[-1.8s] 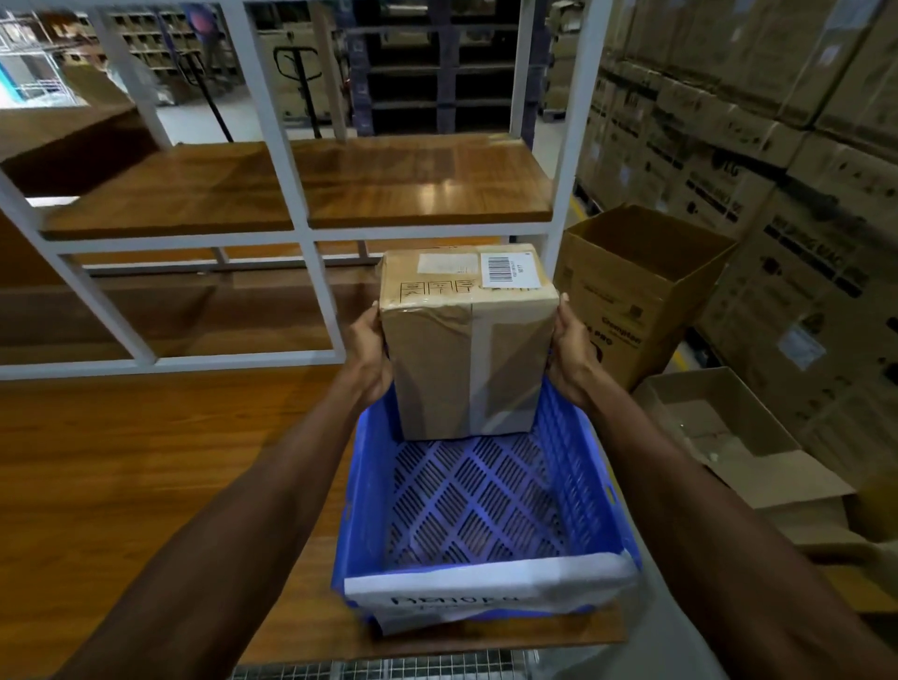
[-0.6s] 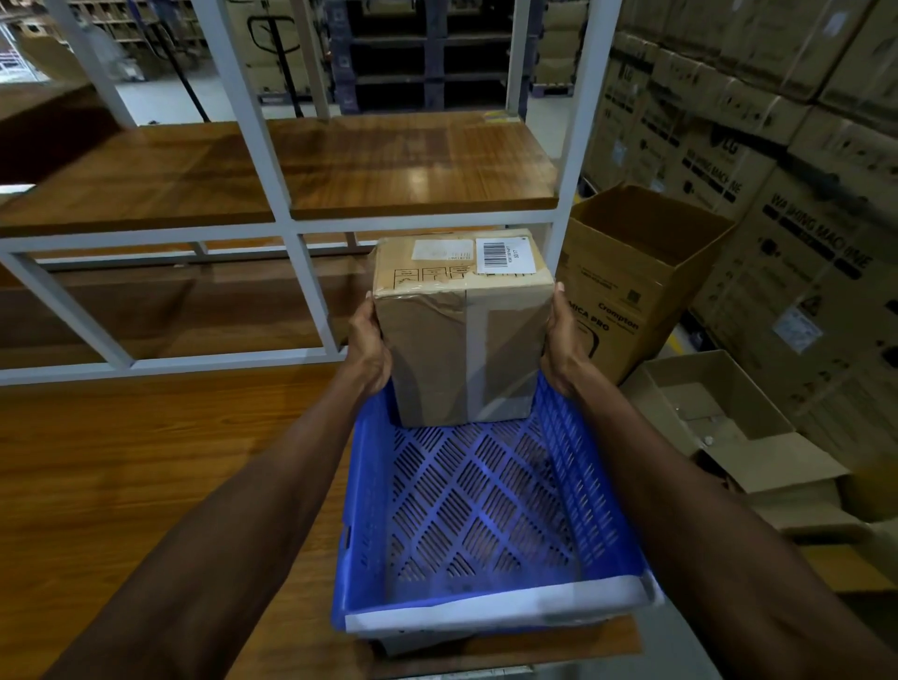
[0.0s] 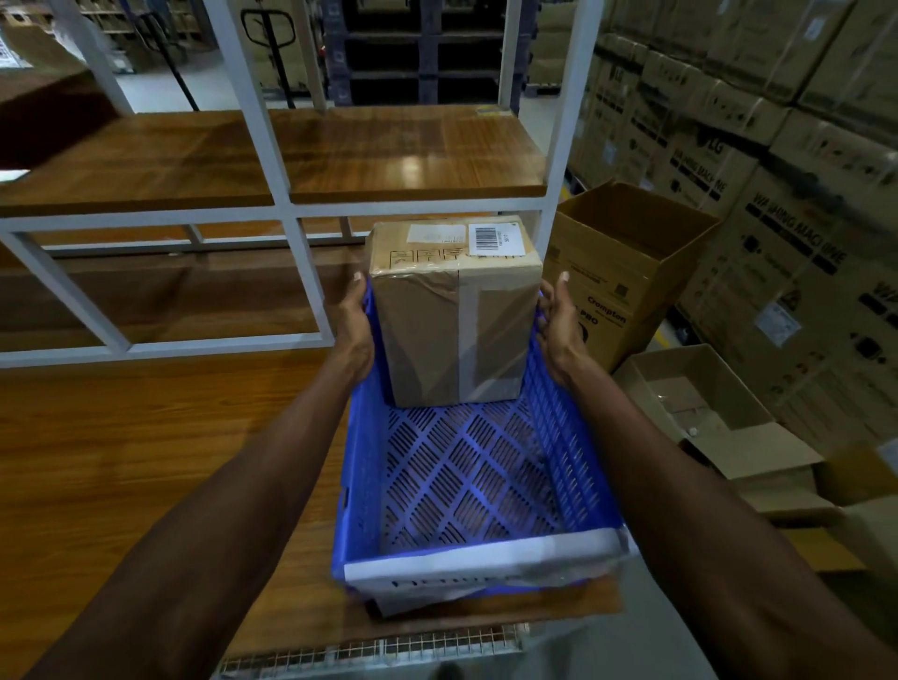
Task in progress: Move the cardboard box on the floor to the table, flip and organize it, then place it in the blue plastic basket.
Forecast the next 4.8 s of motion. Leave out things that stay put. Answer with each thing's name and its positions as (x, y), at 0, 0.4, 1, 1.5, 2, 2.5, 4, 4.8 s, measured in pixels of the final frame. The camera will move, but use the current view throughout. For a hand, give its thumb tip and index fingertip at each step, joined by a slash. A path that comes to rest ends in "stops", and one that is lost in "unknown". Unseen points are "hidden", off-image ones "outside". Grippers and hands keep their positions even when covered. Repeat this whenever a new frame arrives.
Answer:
left hand: (360, 281)/(397, 283) (331, 349)/(349, 343) (426, 592)/(460, 570) outside outside unknown
right hand: (564, 276)/(535, 281) (601, 343)/(577, 330) (674, 633)/(656, 563) outside outside unknown

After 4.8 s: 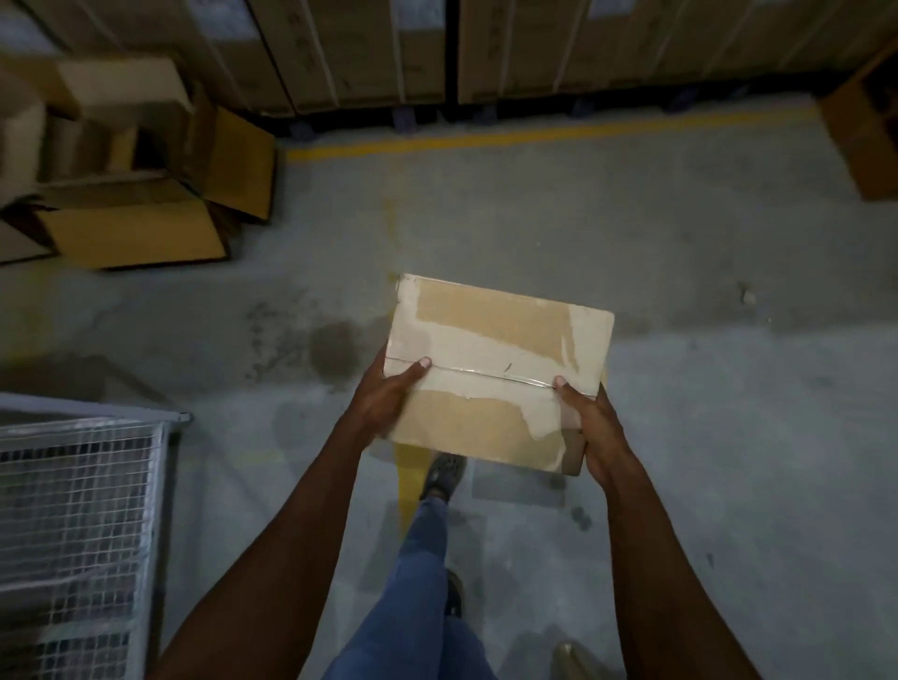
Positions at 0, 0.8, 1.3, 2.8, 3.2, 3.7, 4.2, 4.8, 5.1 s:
torn PICO cardboard box: (495, 374) outside outside outside outside outside stops
left hand: (430, 359)/(417, 347) outside unknown
right hand: (554, 377)/(565, 369) outside outside outside outside outside outside outside outside

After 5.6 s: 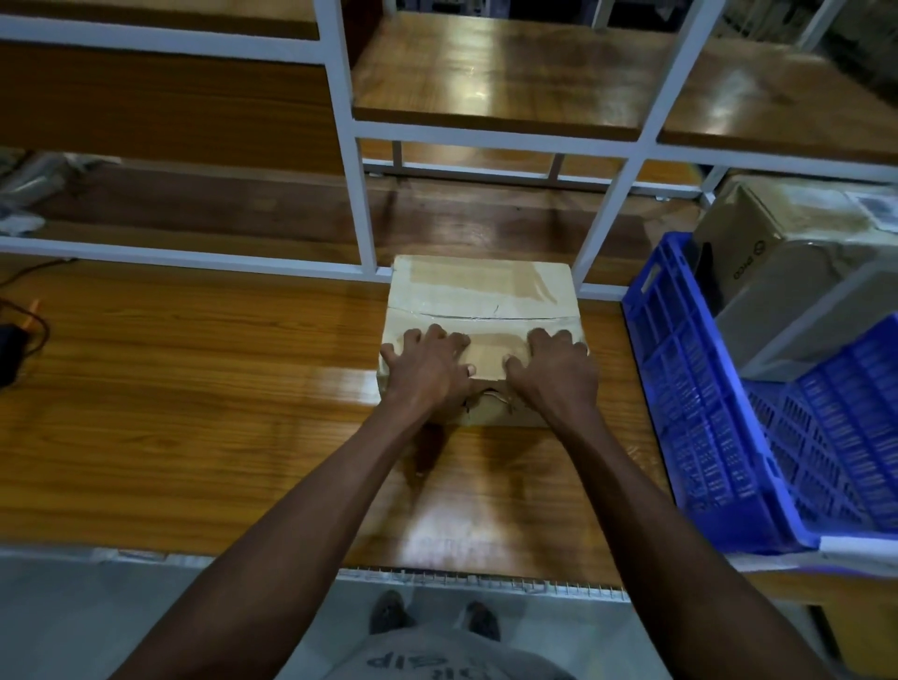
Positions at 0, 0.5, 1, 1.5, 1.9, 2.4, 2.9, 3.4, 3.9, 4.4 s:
torn PICO cardboard box: (483, 339) (483, 339) (482, 343) (484, 352) (488, 375) (488, 376) (495, 379) stops
left hand: (474, 365)/(466, 335) (454, 384)/(461, 356) (444, 400)/(454, 359) (442, 336)/(419, 275) (452, 306)/(439, 290) (500, 341)/(498, 310) (483, 350)/(484, 326) (480, 359)/(487, 331) (481, 392)/(473, 338) (446, 407)/(365, 330)
right hand: (510, 355)/(534, 343) (522, 376)/(538, 361) (547, 401)/(544, 365) (560, 348)/(570, 302) (548, 319)/(548, 304) (542, 323)/(548, 312) (514, 343)/(513, 342) (515, 362)/(513, 374) (563, 377)/(557, 350) (560, 407)/(593, 368)

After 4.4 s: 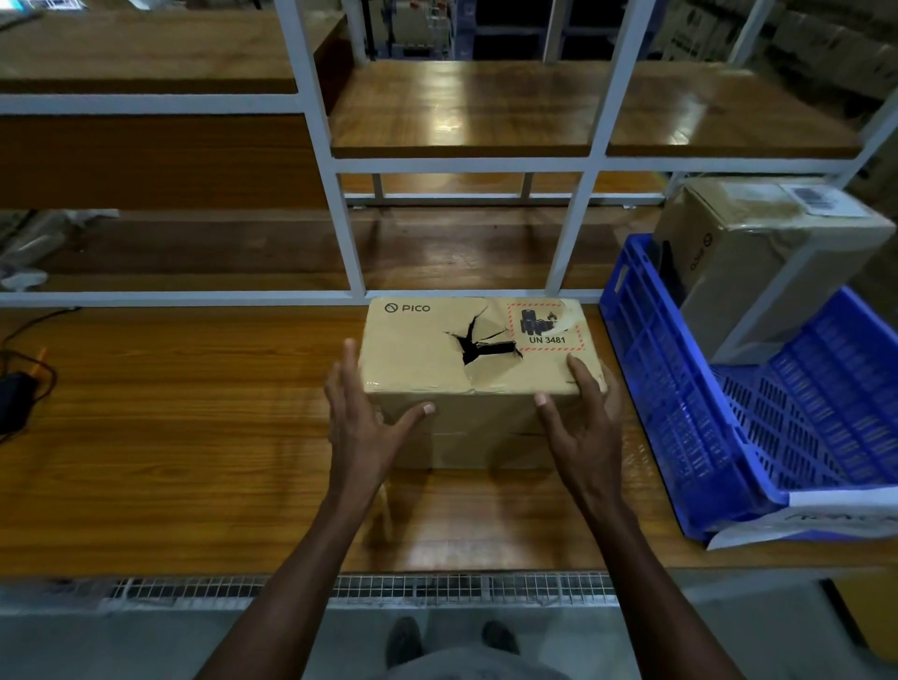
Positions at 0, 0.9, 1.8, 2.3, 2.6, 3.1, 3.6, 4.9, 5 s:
torn PICO cardboard box: (480, 380) (473, 373) (475, 382) (475, 382) (475, 382) (475, 382) (476, 382) (472, 319) (473, 318)
left hand: (434, 405)/(355, 341) (443, 355)/(398, 302) (458, 354)/(447, 326) (466, 361)/(451, 328) (461, 394)/(450, 369) (461, 403)/(454, 373) (441, 436)/(445, 394) (425, 277)/(416, 248) (424, 284)/(428, 255)
right hand: (538, 395)/(566, 358) (516, 345)/(530, 309) (475, 356)/(487, 320) (471, 390)/(479, 359) (472, 387)/(481, 355) (488, 408)/(500, 383) (517, 444)/(527, 393) (508, 290)/(527, 255) (507, 286)/(525, 253)

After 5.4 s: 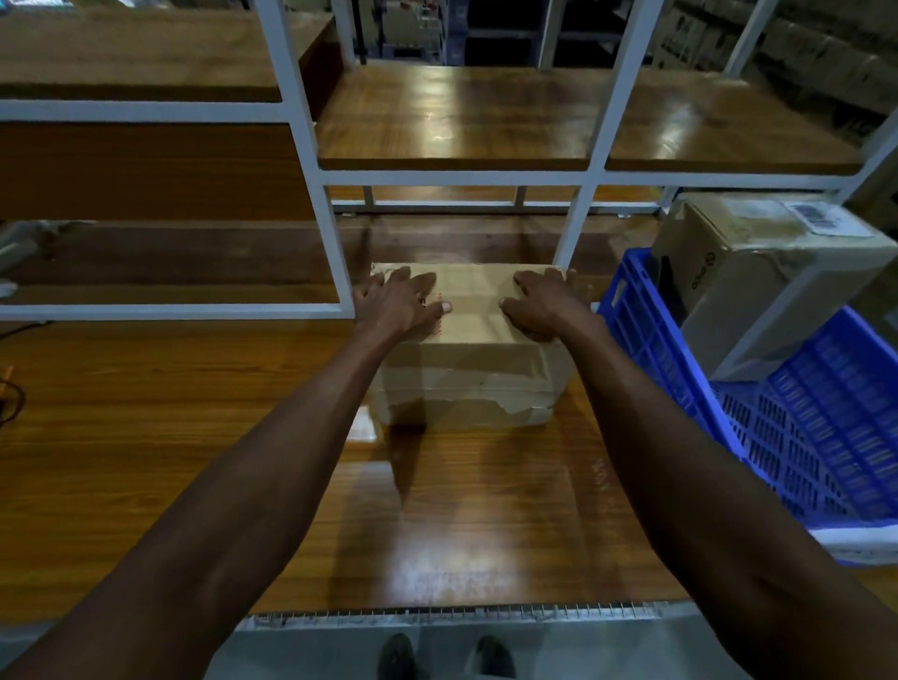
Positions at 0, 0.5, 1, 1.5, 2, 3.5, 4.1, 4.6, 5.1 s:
torn PICO cardboard box: (470, 344) (469, 345) (472, 347) (469, 347) (453, 322) (494, 345) (497, 350) (495, 350) (461, 340)
left hand: (447, 304)/(429, 276) (458, 329)/(444, 300) (443, 340)/(431, 314) (398, 352)/(391, 339) (414, 301)/(407, 267) (471, 294)/(464, 259) (455, 300)/(463, 285) (440, 349)/(422, 329) (446, 326)/(439, 286)
right hand: (498, 301)/(517, 278) (472, 321)/(491, 287) (477, 334)/(498, 306) (501, 336)/(533, 309) (550, 336)/(550, 336) (505, 283)/(518, 263) (499, 309)/(513, 291) (505, 313)/(519, 291) (570, 315)/(562, 303)

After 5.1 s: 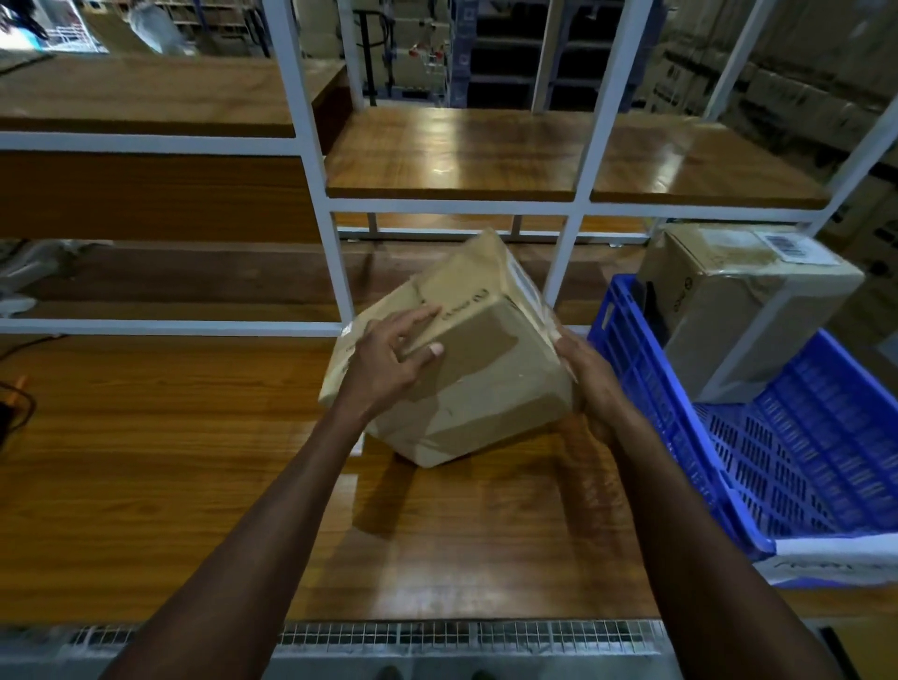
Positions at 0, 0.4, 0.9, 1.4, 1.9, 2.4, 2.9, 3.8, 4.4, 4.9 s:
torn PICO cardboard box: (453, 353) (470, 372) (496, 386) (496, 387) (497, 388) (489, 386) (424, 358) (463, 366) stops
left hand: (438, 339)/(433, 302) (414, 328)/(402, 305) (463, 346)/(441, 314) (463, 368)/(453, 337) (455, 364)/(442, 341) (395, 337)/(405, 349) (382, 289)/(381, 269) (441, 320)/(422, 284) (437, 329)/(416, 294) (411, 326)/(382, 291)
right hand: (554, 332)/(549, 321) (567, 387)/(542, 386) (578, 312)/(575, 304) (504, 357)/(509, 315) (460, 372)/(495, 362) (448, 400)/(473, 363) (484, 361)/(482, 339) (504, 287)/(505, 274) (463, 319)/(484, 290) (510, 374)/(555, 329)

